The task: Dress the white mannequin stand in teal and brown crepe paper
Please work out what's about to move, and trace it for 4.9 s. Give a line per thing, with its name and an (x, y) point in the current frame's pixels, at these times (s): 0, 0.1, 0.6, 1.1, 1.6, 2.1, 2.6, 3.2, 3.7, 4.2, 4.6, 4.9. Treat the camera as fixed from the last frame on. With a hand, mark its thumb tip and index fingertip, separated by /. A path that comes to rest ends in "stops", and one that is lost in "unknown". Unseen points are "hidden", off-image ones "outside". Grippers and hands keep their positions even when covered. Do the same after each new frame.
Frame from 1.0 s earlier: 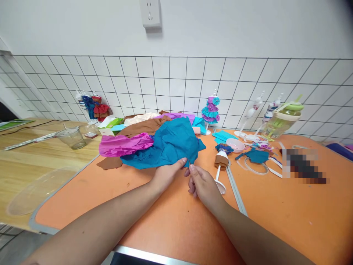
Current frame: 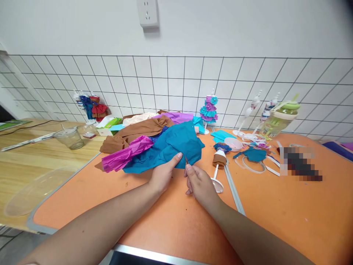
large teal crepe paper sheet: (168, 149) (169, 149) (168, 150) (168, 152) (169, 153) (168, 152) (168, 154) (169, 155) stops
yellow-green thread snips: (188, 163) (188, 163) (188, 163) (189, 164) (190, 162) (190, 164) (193, 163) (195, 160) (196, 159) stops
left hand: (181, 153)/(180, 146) (181, 153)/(179, 146) (182, 155)/(179, 148) (183, 157)/(180, 147) (183, 158)/(182, 152) (182, 157)/(180, 151) (185, 160)/(183, 154) (185, 161)/(185, 158) (186, 163)/(185, 156) stops
right hand: (187, 165)/(186, 177) (188, 165)/(185, 177) (187, 165)/(186, 174) (187, 166)/(190, 180) (188, 164)/(189, 177) (190, 164)/(190, 181) (191, 163)/(189, 177) (192, 161)/(191, 175) (194, 160)/(191, 173) (194, 160)/(192, 173) (195, 159)/(195, 173) (197, 158)/(192, 171)

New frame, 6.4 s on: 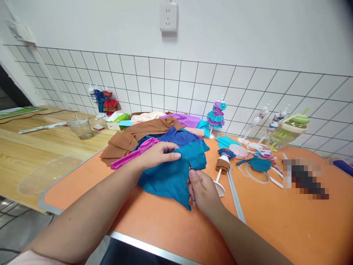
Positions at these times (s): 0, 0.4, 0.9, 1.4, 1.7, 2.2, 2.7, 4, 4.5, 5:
large teal crepe paper sheet: (168, 175) (167, 181) (166, 184) (165, 185) (166, 186) (166, 189) (165, 188) (156, 153) stops
teal crepe paper strip: hidden hidden hidden hidden hidden hidden hidden (180, 194) (177, 197) (160, 158)
yellow-green thread snips: (191, 170) (191, 169) (192, 168) (190, 170) (192, 170) (193, 169) (193, 165) (185, 232) (243, 214) (283, 202)
magenta crepe paper: (132, 154) (135, 159) (139, 147) stops
left hand: (182, 156)/(182, 157) (185, 162)/(180, 165) (187, 164)/(185, 166) (185, 159)/(185, 153) (188, 164)/(191, 154) (188, 168)/(191, 159) (188, 168)/(191, 155) (189, 195)/(194, 181) (190, 200)/(196, 189) (166, 151)/(165, 148)
right hand: (189, 170)/(188, 187) (189, 169)/(192, 189) (189, 168)/(191, 187) (189, 169)/(188, 185) (190, 169)/(192, 188) (189, 168)/(192, 190) (191, 166)/(190, 183) (188, 232)/(185, 237) unknown

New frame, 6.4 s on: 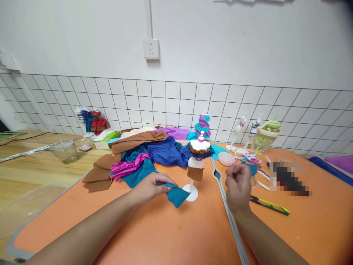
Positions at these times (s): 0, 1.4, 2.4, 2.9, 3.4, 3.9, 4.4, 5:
teal crepe paper strip: (175, 194) (194, 189) (195, 173) (195, 176) (195, 178) (201, 186) (198, 191) (197, 188)
white mannequin stand with brown paper: (196, 165) (196, 165) (197, 164) (197, 166) (195, 168) (191, 177) (193, 170) (196, 176)
left hand: (174, 188)/(178, 187) (183, 187)/(183, 187) (190, 168)/(194, 158) (188, 168)/(195, 162) (186, 167)/(196, 164) (189, 170)/(196, 175) (190, 175)/(189, 163) (192, 194)/(200, 167)
right hand: (224, 178)/(225, 174) (197, 180)/(197, 185) (203, 171)/(204, 170) (203, 172)/(203, 172) (202, 175)/(208, 177) (208, 177)/(211, 179) (198, 188)/(207, 191) (202, 182)/(209, 188)

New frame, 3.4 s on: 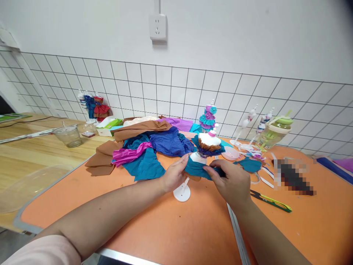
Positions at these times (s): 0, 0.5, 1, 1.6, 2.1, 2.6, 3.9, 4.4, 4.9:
teal crepe paper strip: (197, 169) (203, 177) (201, 182) (199, 178) (197, 174) (200, 173) (202, 178) (203, 183) (195, 196)
white mannequin stand with brown paper: (199, 158) (193, 167) (196, 160) (200, 166) (201, 165) (204, 163) (201, 166) (194, 171) (196, 187)
left hand: (190, 157)/(199, 155) (191, 160)/(199, 165) (193, 165)/(192, 153) (195, 183)/(204, 157) (190, 167)/(198, 160) (195, 163)/(193, 155) (202, 178)/(203, 160) (192, 182)/(201, 169) (193, 191)/(200, 180)
right hand: (206, 166)/(211, 168) (212, 168)/(214, 171) (201, 178)/(210, 182) (205, 173)/(211, 179) (204, 172)/(212, 176) (206, 170)/(213, 176) (203, 174)/(208, 167) (212, 182)/(214, 179) (205, 176)/(205, 164)

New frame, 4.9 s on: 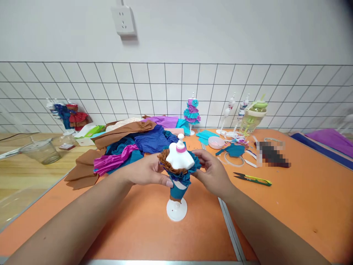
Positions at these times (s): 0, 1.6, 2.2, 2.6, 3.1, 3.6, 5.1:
teal crepe paper strip: (179, 190) (178, 186) (182, 162) (186, 166) (188, 162) (189, 162) (185, 170)
white mannequin stand with brown paper: (179, 181) (175, 177) (181, 154) (188, 157) (194, 153) (193, 153) (186, 160)
left hand: (175, 186)/(182, 174) (170, 181)/(178, 158) (180, 164)/(178, 147) (186, 165)/(180, 148) (178, 155)/(178, 156) (182, 161)/(181, 161) (186, 167)/(184, 152)
right hand: (189, 169)/(187, 157) (184, 183)/(179, 167) (185, 170)/(188, 152) (190, 164)/(191, 155) (196, 159)/(197, 151) (194, 159)/(196, 152) (187, 167)/(191, 157)

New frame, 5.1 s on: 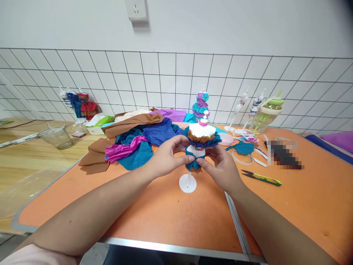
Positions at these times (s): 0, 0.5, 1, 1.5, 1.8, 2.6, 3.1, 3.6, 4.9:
teal crepe paper strip: (194, 162) (192, 159) (187, 152) (184, 150) (188, 153) (192, 158) (190, 158) (184, 147) (194, 153)
white mannequin stand with brown paper: (196, 152) (193, 150) (188, 144) (184, 142) (189, 145) (194, 150) (193, 150) (185, 138) (194, 144)
left hand: (197, 159)/(194, 145) (192, 157)/(192, 143) (189, 149)/(185, 140) (186, 145)/(180, 140) (192, 151)/(189, 143) (194, 158)/(194, 144) (191, 157)/(199, 143) (186, 144)/(187, 133) (197, 149)/(197, 140)
right hand: (197, 159)/(201, 150) (198, 158)/(199, 143) (195, 165)/(187, 162) (200, 166)/(194, 165) (198, 159)/(202, 147) (196, 157)/(198, 146) (196, 157)/(199, 149) (196, 158)/(198, 144) (199, 154)/(197, 147)

